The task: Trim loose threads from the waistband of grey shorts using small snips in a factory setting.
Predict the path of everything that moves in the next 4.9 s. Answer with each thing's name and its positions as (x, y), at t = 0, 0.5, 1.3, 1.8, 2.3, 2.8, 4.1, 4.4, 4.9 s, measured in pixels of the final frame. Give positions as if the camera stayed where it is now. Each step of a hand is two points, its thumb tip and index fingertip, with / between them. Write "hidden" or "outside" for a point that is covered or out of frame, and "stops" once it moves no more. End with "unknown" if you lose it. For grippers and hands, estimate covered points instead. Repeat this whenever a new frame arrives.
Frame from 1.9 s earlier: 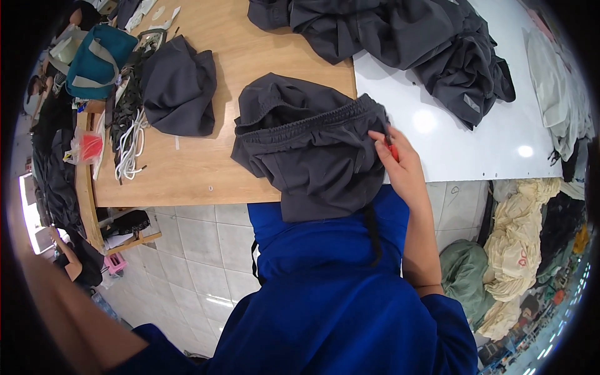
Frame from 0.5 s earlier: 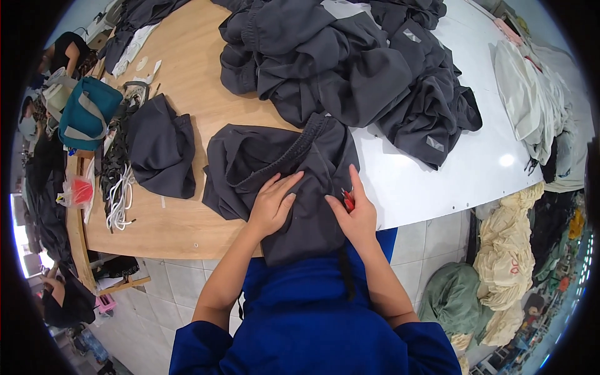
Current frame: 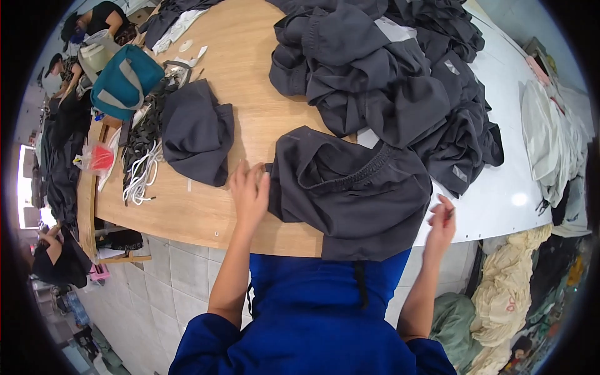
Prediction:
grey shorts: (352, 192) (327, 185) (325, 202) (323, 201) (326, 202) (322, 203) (325, 194) (321, 195) (314, 195)
red thread snips: (447, 216) (345, 178) (403, 213) (377, 212) (395, 220) (398, 230) (407, 219) (386, 218) (362, 160)
left hand: (265, 179)/(258, 168) (218, 163)/(227, 153) (342, 229)/(328, 214) (295, 213)/(292, 211) (283, 213)/(280, 201) (260, 212)/(259, 198) (232, 185)/(234, 174) (230, 184)/(230, 177) (262, 181)/(258, 166)
right hand: (438, 205)/(435, 197) (335, 178)/(332, 161) (383, 207)/(384, 198) (362, 208)/(370, 205) (379, 213)/(380, 210) (398, 218)/(396, 209) (410, 206)/(404, 192) (380, 204)/(370, 195) (354, 158)/(348, 149)

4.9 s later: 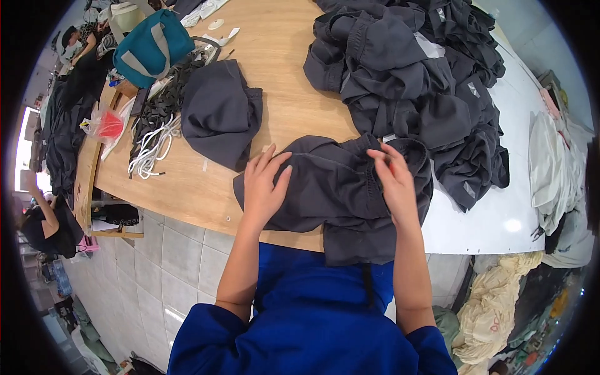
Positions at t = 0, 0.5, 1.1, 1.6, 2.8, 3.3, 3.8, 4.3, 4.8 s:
grey shorts: (337, 192) (342, 194) (367, 186) (365, 185) (383, 197) stops
red thread snips: (388, 165) (384, 191) (417, 212) (387, 212) (431, 231) (393, 242) (384, 277) (401, 243) (397, 241)
left hand: (286, 171)/(284, 155) (254, 195)/(252, 192) (276, 168)/(286, 164) (295, 179)/(295, 172) (327, 188)/(353, 179) (365, 210)/(367, 197) (367, 215)/(364, 183) (370, 218)/(365, 190) (370, 220)/(368, 196)
right hand: (382, 162)/(375, 152) (379, 170)/(369, 165) (420, 196)/(411, 196) (373, 205)/(381, 199) (430, 219)/(437, 206) (377, 231)/(381, 231) (365, 268)/(374, 264) (388, 242)/(402, 230) (384, 237)/(399, 224)

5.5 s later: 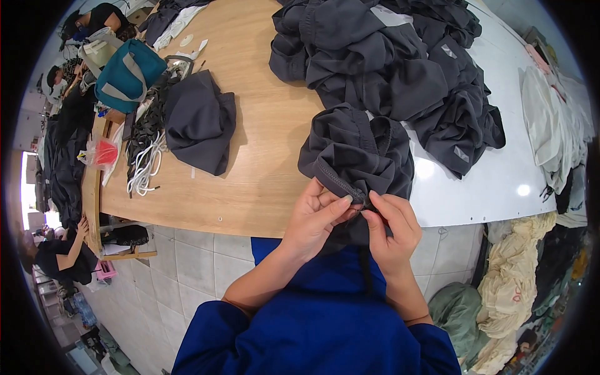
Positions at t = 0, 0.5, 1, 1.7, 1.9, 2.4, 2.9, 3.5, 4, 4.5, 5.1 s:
red thread snips: (374, 214) (387, 216) (380, 216) (373, 209) (374, 210) (373, 212) (376, 213) (386, 212) (377, 213) (369, 210) (380, 219)
left hand: (344, 199)/(341, 175) (344, 197)/(342, 176) (336, 192)/(334, 172) (337, 191)/(336, 171) (335, 190)/(334, 171) (338, 193)/(338, 174) (340, 195)/(340, 176) (341, 193)/(342, 174) (337, 193)/(339, 174) (342, 195)/(340, 173) (336, 192)/(342, 180)

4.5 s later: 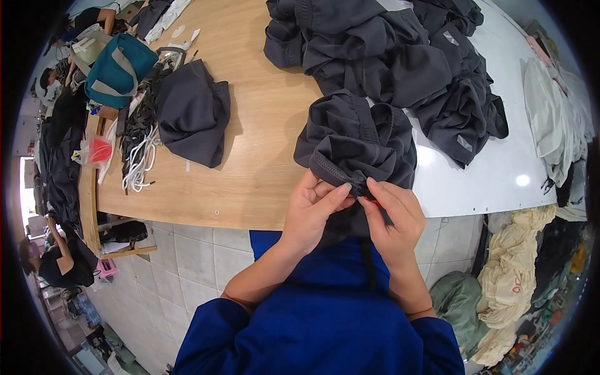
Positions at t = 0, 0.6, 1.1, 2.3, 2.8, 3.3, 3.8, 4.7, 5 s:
red thread snips: (372, 202) (384, 211) (382, 209) (376, 218) (375, 216) (378, 220) (374, 224) stops
left hand: (344, 187)/(341, 163) (337, 184)/(343, 170) (348, 200)/(339, 182) (345, 189)/(343, 178) (345, 191)/(343, 176) (345, 191)/(342, 175) (345, 193)/(341, 175) (344, 193)/(340, 173) (343, 190)/(336, 168)
right hand: (365, 199)/(373, 181) (363, 206)/(373, 183) (363, 211)/(359, 205) (363, 215)/(372, 197) (362, 211)/(370, 198) (365, 215)/(373, 202) (360, 220)/(368, 205) (360, 227)/(366, 210) (362, 222)/(368, 208)

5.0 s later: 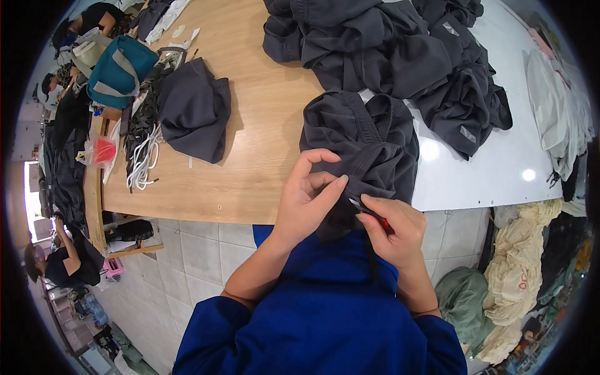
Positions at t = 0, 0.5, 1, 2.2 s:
red thread snips: (375, 217) (376, 210) (378, 212) (393, 204)
left hand: (343, 181)/(335, 159) (343, 181)/(336, 157) (342, 178)/(333, 154) (333, 173)/(323, 137)
right hand: (363, 214)/(368, 199) (364, 208)/(370, 193) (363, 205)/(368, 193) (380, 213)/(390, 191)

